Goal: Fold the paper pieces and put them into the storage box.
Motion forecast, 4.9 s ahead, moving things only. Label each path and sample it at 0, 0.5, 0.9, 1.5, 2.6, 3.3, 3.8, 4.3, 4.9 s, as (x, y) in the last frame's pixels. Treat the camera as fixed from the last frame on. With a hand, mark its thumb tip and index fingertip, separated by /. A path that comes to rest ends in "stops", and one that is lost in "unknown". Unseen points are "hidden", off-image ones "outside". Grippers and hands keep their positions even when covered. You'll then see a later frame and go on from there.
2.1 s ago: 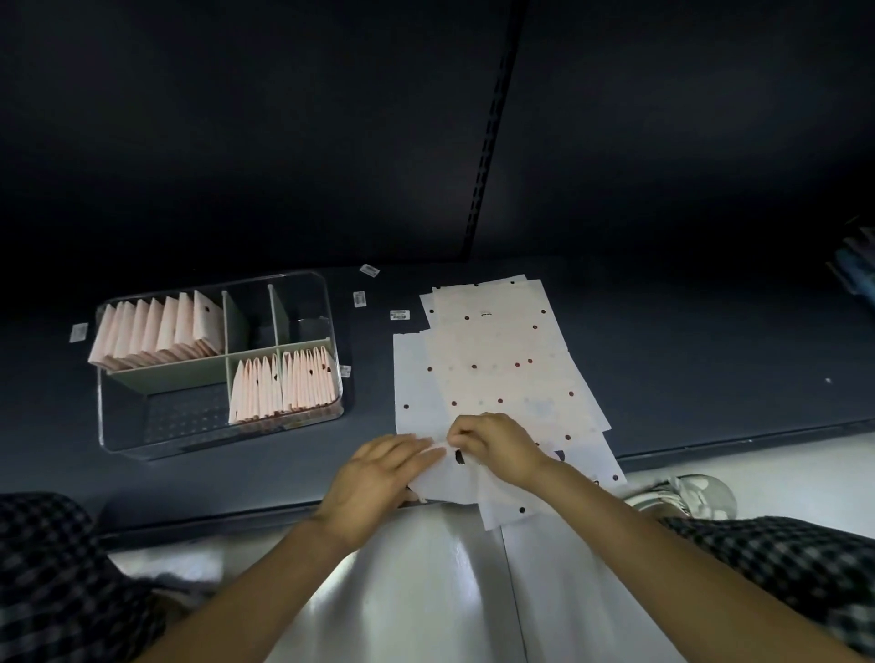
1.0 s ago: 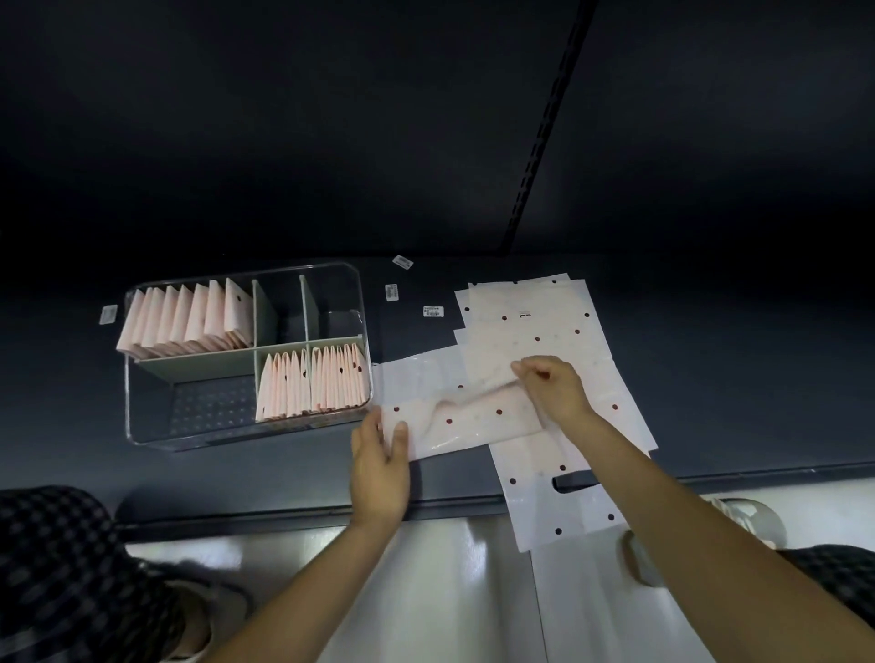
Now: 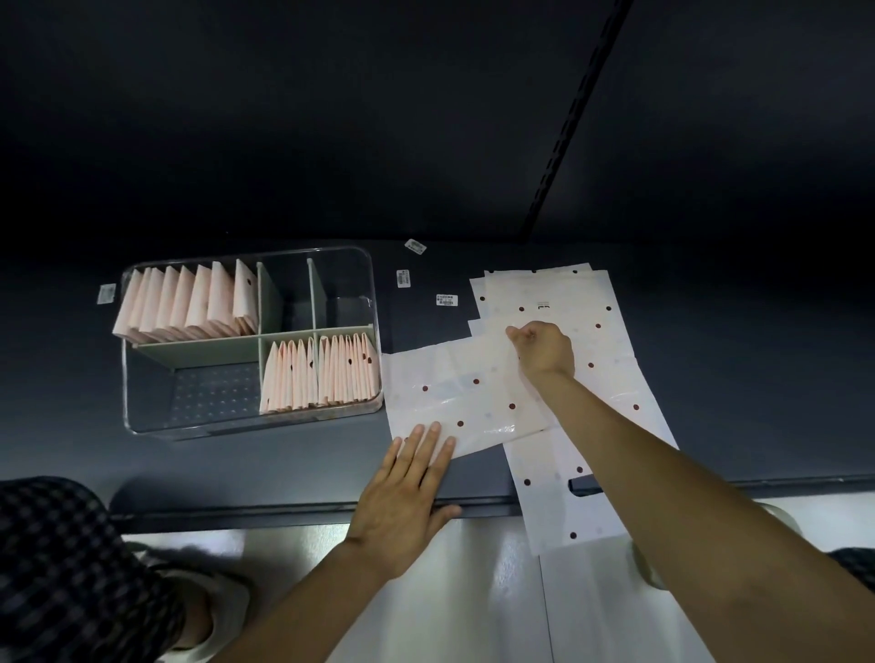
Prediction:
pale pink dotted bag: (465, 396) (467, 398) (470, 396) (476, 414) (487, 421) (485, 420) (483, 431) (447, 474) (446, 475)
left hand: (458, 500)/(441, 446) (461, 500)/(442, 446) (462, 504)/(454, 432) (428, 477)/(432, 424) (482, 444)/(460, 387) (474, 460)/(461, 395) (460, 506)/(463, 445) (407, 532)/(432, 486) (412, 519)/(426, 493)
right hand: (514, 325)/(521, 348) (466, 512)/(469, 438) (546, 461)/(542, 429) (564, 453)/(560, 457) (555, 413)/(579, 431) (523, 433)/(529, 380) (528, 425)/(535, 421) (472, 505)/(475, 523) (474, 501)/(454, 487)

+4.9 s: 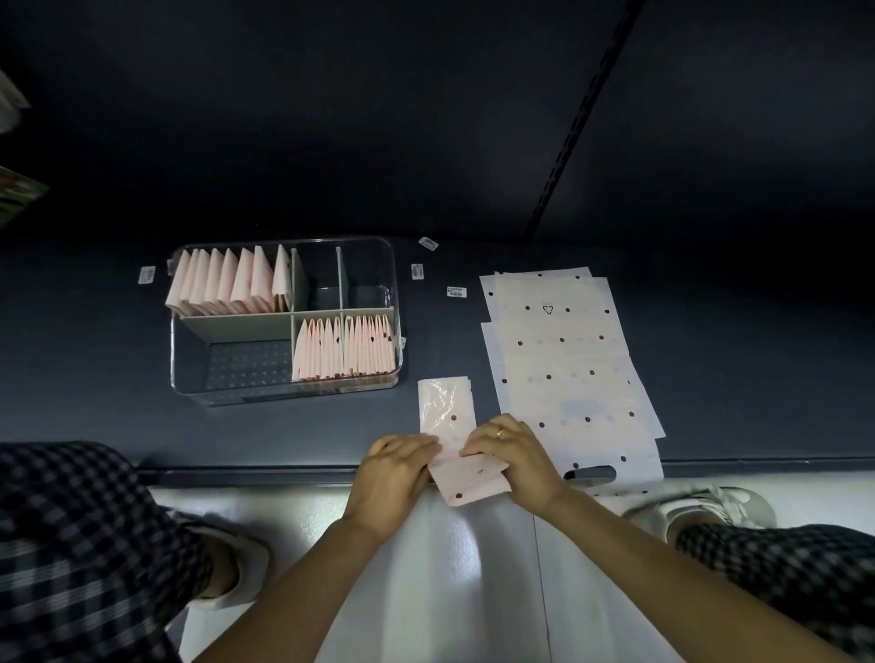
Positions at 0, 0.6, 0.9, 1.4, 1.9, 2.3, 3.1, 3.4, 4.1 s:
pale pink dotted bag: (455, 443) (445, 412) (444, 412) (451, 413) (446, 406) (413, 350) (290, 266) (274, 263) (276, 278)
left hand: (424, 481)/(437, 457) (423, 442)/(408, 443) (454, 449)/(446, 398) (442, 447)/(454, 414) (430, 375)/(441, 387) (385, 344)/(391, 355) (248, 286)/(258, 294) (253, 297)/(257, 291) (334, 296)/(336, 288)
right hand: (480, 467)/(462, 454) (457, 426)/(472, 431) (458, 426)/(472, 429) (477, 411)/(485, 406) (456, 368)/(477, 403) (410, 344)/(413, 338) (287, 261)/(297, 262) (259, 255)/(282, 288) (413, 313)/(408, 313)

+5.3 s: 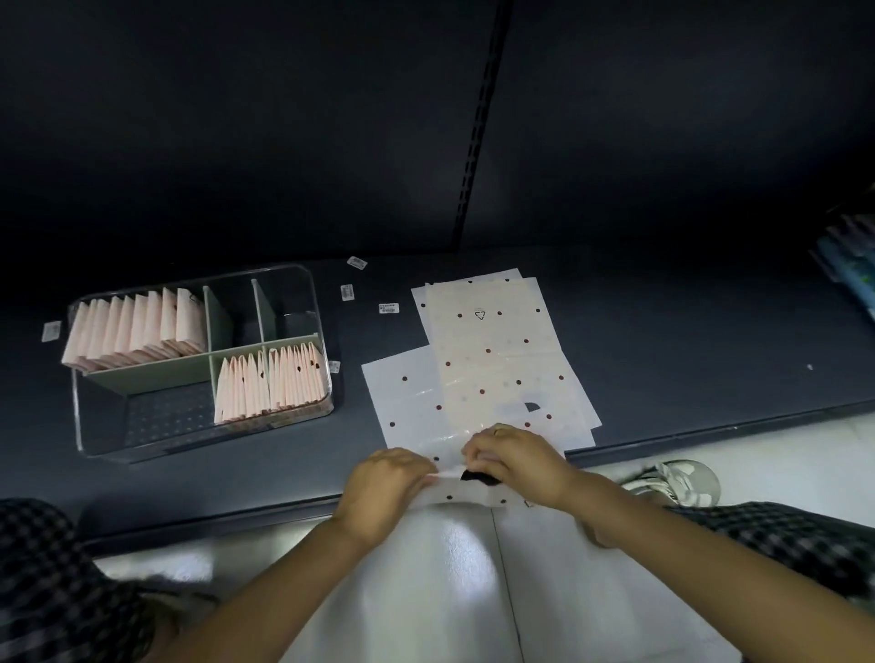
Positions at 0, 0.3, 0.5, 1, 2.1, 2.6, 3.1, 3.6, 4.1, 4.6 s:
pale pink dotted bag: (448, 424) (443, 418) (432, 414) (427, 407) (432, 405) (441, 416) (434, 416) (433, 416) (430, 427) (404, 454)
left hand: (439, 484)/(437, 479) (400, 424)/(399, 448) (384, 427)/(395, 440) (427, 460)/(428, 436) (374, 487)/(388, 462) (391, 397)/(395, 383) (440, 460)/(415, 402) (429, 465)/(418, 403) (442, 510)/(437, 452) (384, 510)/(407, 474)
right hand: (468, 460)/(465, 456) (541, 465)/(500, 401) (497, 413)/(481, 388) (459, 350)/(478, 361) (485, 453)/(472, 425) (494, 404)/(521, 414) (486, 392)/(498, 374) (469, 410)/(470, 375) (468, 421)/(472, 416) (452, 463)/(437, 439)

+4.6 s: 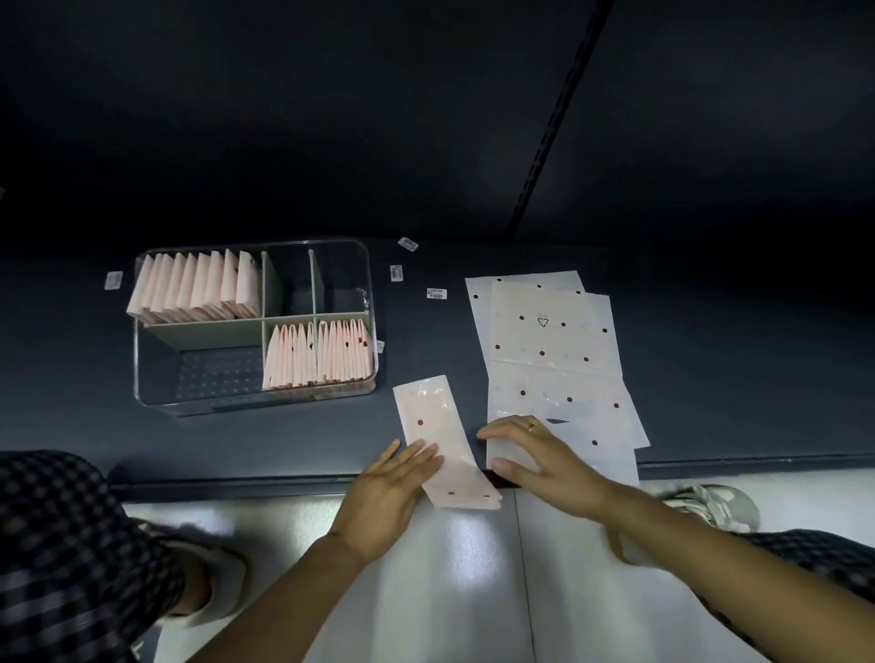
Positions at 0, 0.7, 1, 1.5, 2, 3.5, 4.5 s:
pale pink dotted bag: (440, 443) (431, 418) (433, 418) (429, 426) (351, 273) (252, 281) (252, 281)
pale pink dotted bag: (561, 366) (561, 366) (561, 366) (561, 366) (561, 366) (561, 366) (538, 387)
left hand: (415, 496)/(442, 464) (408, 447)/(394, 448) (418, 478)/(418, 448) (409, 408)/(424, 390) (272, 304)/(281, 307) (285, 299)/(290, 294) (489, 443)/(492, 416)
right hand: (492, 459)/(478, 433) (449, 430)/(460, 431) (451, 430)/(470, 415) (412, 426)/(415, 371) (349, 261)/(342, 263) (437, 364)/(443, 351) (543, 427)/(537, 427)

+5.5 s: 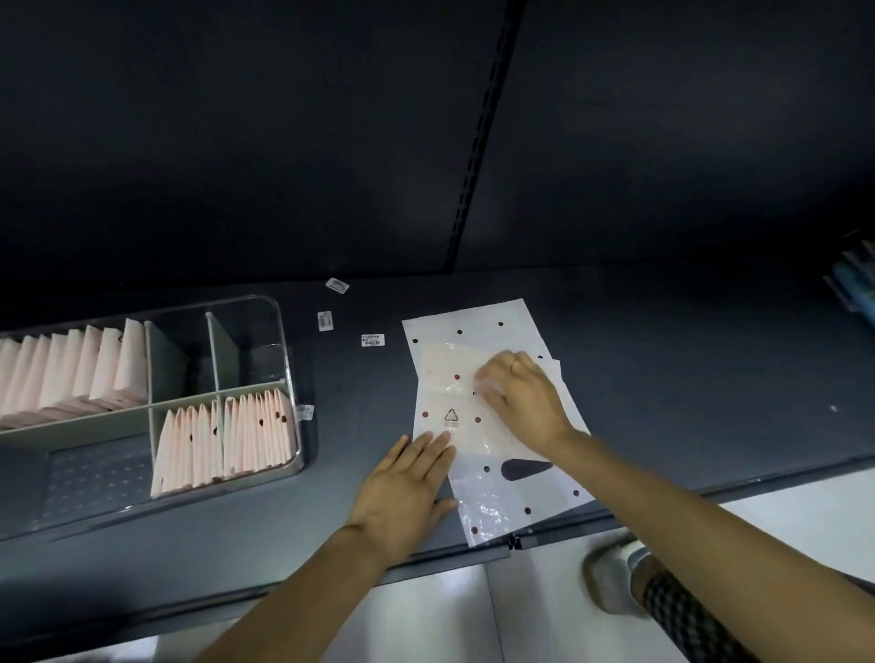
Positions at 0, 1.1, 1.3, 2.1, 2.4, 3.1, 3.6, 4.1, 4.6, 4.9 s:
pale pink dotted bag: (479, 403) (485, 437) (479, 432) (470, 439) (451, 453) (432, 441) (426, 436) (426, 441) (425, 433) (380, 450)
left hand: (459, 490)/(455, 433) (430, 441)/(429, 449) (420, 418)/(422, 396) (477, 509)/(461, 467) (422, 503)/(447, 470) (410, 480)/(404, 477) (400, 478)/(400, 450) (423, 460)/(410, 407) (398, 451)/(424, 404) (347, 439)/(365, 433)
right hand: (485, 383)/(481, 374) (536, 487)/(533, 467) (547, 446)/(547, 445) (522, 479)/(531, 471) (494, 487)/(507, 454) (451, 466)/(458, 480) (448, 439)/(465, 465) (446, 444)/(460, 446) (437, 447)/(447, 420) (370, 480)/(355, 430)

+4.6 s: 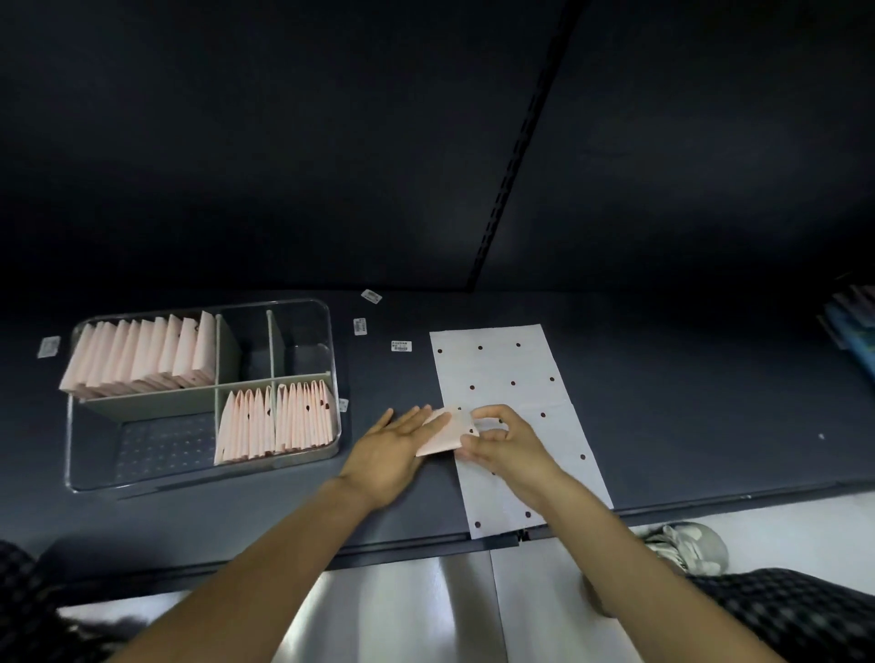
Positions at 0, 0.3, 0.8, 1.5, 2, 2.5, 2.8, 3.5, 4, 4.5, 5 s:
pale pink dotted bag: (446, 429) (410, 437) (297, 343) (236, 331) (198, 349) stops
pale pink dotted bag: (514, 422) (514, 422) (514, 422) (514, 422) (514, 422) (514, 422) (513, 422) (482, 444) (476, 433) stops
left hand: (422, 443)/(447, 403) (387, 422)/(400, 420) (206, 392)/(209, 362) (186, 406)/(184, 375) (177, 378)/(181, 362) (228, 374)/(218, 365) (399, 512)/(408, 472) (434, 530)/(436, 450) (421, 530)/(426, 466) (427, 525)/(432, 462) (440, 504)/(437, 469)
right hand: (459, 438)/(468, 416) (405, 457)/(392, 416) (291, 348)/(288, 340) (233, 330)/(241, 326) (177, 332)/(202, 362) (360, 399)/(361, 384) (507, 555)/(498, 476) (469, 490)/(464, 489) (448, 375)/(446, 384) (433, 463)/(429, 424) (536, 515)/(540, 500)

